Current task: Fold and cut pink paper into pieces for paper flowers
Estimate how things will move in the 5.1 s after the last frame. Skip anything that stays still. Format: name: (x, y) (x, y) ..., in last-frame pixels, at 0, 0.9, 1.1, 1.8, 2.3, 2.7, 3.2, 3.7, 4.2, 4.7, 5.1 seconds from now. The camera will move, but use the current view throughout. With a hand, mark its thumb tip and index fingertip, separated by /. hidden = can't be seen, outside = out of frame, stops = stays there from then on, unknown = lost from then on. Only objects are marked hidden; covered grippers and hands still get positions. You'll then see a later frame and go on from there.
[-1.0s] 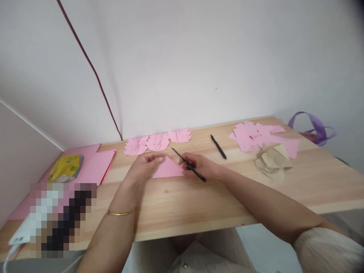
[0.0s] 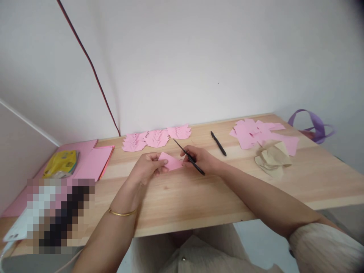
folded pink paper triangle: (170, 162) (167, 163) (166, 163) (168, 161) (167, 162) (168, 161) (167, 163) (162, 157) (163, 157) (166, 157) (171, 160)
black-handled scissors: (189, 157) (191, 157) (192, 156) (193, 157) (194, 154) (195, 154) (194, 155) (196, 148) (220, 138) (227, 139) (227, 139)
black pen: (218, 143) (218, 143) (218, 143) (218, 143) (218, 143) (218, 143) (218, 143) (218, 143) (231, 131) (238, 138) (238, 138)
left hand: (171, 161)/(169, 161) (167, 159)/(167, 160) (165, 158)/(164, 158) (168, 157)/(167, 158) (165, 155)/(163, 157) (167, 157)/(168, 155) (168, 157)/(167, 158) (161, 152)/(157, 155) (161, 152)/(156, 155) (164, 152)/(160, 156) (168, 156)/(167, 157)
right hand: (184, 165)/(183, 157) (184, 165)/(183, 158) (185, 164)/(184, 155) (184, 163)/(184, 156) (186, 161)/(186, 154) (186, 161)/(187, 154) (186, 162)/(186, 155) (196, 152)/(195, 143) (219, 140)/(222, 138) (199, 141)/(200, 143) (183, 161)/(185, 162)

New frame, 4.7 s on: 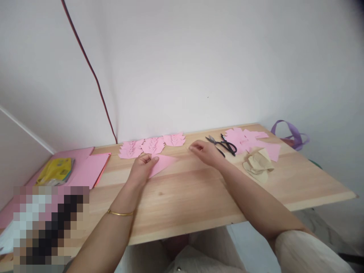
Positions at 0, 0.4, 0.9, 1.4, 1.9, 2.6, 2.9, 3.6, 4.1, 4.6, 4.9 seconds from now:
folded pink paper triangle: (162, 163) (166, 167) (169, 172) (174, 171) (175, 175) (183, 190) (178, 196) (179, 205) (180, 209) (178, 213) (180, 213)
left hand: (159, 158)/(156, 163) (163, 162)/(162, 163) (169, 165)/(169, 167) (169, 174)/(170, 166) (166, 177)/(175, 174) (178, 212)/(180, 194) (187, 244)/(184, 205) (168, 247)/(173, 217) (163, 247)/(173, 223) (158, 247)/(168, 225) (157, 246)/(166, 225)
right hand: (192, 148)/(193, 151) (177, 166)/(179, 168) (175, 168)/(177, 170) (181, 171)/(181, 168) (180, 172)/(173, 168) (192, 189)/(188, 180) (180, 248)/(181, 203) (200, 244)/(197, 209) (173, 268)/(171, 221) (199, 251)/(192, 221) (210, 243)/(200, 221)

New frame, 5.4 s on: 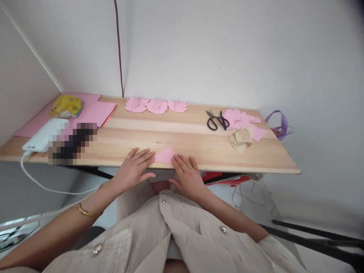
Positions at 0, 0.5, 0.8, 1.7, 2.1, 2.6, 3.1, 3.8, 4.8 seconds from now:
folded pink paper triangle: (165, 155) (170, 155) (170, 160) (150, 115) (156, 110) (169, 111) (167, 112) (166, 108) (167, 112)
left hand: (154, 174)/(158, 159) (167, 183)/(170, 152) (150, 180)/(153, 151) (152, 116)/(149, 112) (160, 112)/(158, 109) (168, 112)/(166, 114) (166, 111)/(162, 114) (166, 112)/(164, 112) (167, 111)/(168, 113)
right hand: (173, 178)/(173, 159) (177, 171)/(172, 160) (183, 170)/(177, 165) (170, 148)/(168, 146) (166, 134)/(170, 135) (174, 109)/(176, 114) (175, 110)/(175, 111) (173, 113)/(173, 114) (173, 112)/(173, 115)

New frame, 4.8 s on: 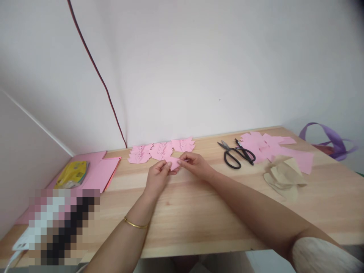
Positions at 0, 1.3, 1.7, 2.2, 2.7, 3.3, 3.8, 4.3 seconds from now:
folded pink paper triangle: (173, 163) (183, 176) (183, 175) (181, 168) (181, 166) (181, 165) (183, 168) (181, 165)
left hand: (173, 163)/(175, 164) (181, 172)/(178, 179) (181, 173)/(179, 179) (179, 172)/(177, 176) stops
right hand: (179, 163)/(181, 165) (177, 168)/(177, 167) (178, 166)/(179, 167) (179, 160)/(181, 162) (182, 157)/(182, 159) stops

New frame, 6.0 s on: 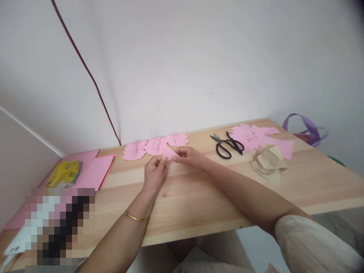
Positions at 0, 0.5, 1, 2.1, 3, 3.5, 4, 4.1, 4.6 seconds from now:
left hand: (166, 157)/(166, 163) (173, 162)/(171, 164) (173, 163)/(173, 164) (173, 161)/(172, 163) (162, 156)/(160, 157) (170, 160)/(170, 160) stops
right hand: (174, 158)/(175, 159) (175, 161)/(176, 162) (176, 163)/(182, 162) (174, 161)/(174, 160) (174, 164)/(176, 165) (174, 164)/(176, 165) (176, 159)/(179, 160) (176, 159)/(179, 160) (180, 153)/(181, 156)

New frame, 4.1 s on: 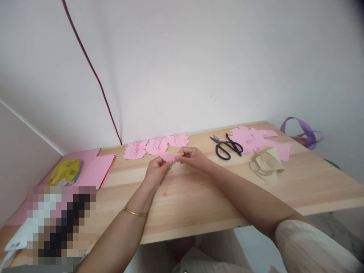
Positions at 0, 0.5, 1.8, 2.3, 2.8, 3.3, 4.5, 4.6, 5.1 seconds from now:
left hand: (173, 162)/(172, 160) (172, 162)/(172, 161) (173, 161)/(173, 160) (174, 162)/(171, 166) (167, 158)/(165, 159) (165, 156)/(164, 157) (169, 159)/(167, 164) (170, 160)/(168, 164) (166, 157)/(166, 162)
right hand: (177, 159)/(179, 160) (180, 153)/(181, 156) (174, 163)/(174, 162) (176, 161)/(174, 161) (177, 163)/(175, 162) (176, 162)/(172, 160) (179, 155)/(183, 157) (178, 156)/(180, 157) (178, 157)/(180, 158)

